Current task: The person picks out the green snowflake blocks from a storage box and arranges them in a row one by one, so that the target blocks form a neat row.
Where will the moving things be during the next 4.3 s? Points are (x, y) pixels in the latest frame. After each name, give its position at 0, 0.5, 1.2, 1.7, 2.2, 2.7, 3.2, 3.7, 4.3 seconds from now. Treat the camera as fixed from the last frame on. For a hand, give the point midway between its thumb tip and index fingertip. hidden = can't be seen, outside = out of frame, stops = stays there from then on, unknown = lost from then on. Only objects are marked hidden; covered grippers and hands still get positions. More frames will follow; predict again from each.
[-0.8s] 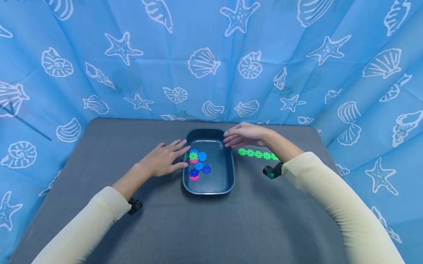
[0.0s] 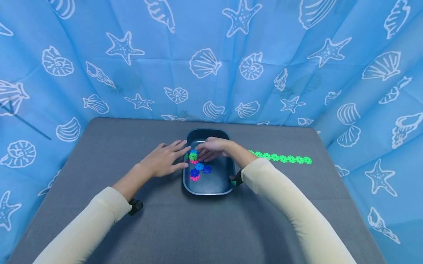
green snowflake block: (193, 156) (191, 153) (189, 152) (189, 152) (189, 151) (192, 149) (193, 146) (212, 140) hidden
right hand: (200, 152) (200, 151) (193, 152) (193, 148) (193, 148) (196, 147) (200, 143) (221, 135) unknown

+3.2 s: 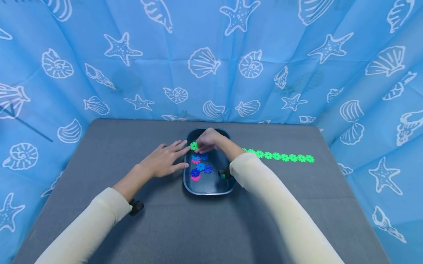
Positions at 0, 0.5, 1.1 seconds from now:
green snowflake block: (194, 146) (212, 140) hidden
right hand: (200, 143) (221, 135) unknown

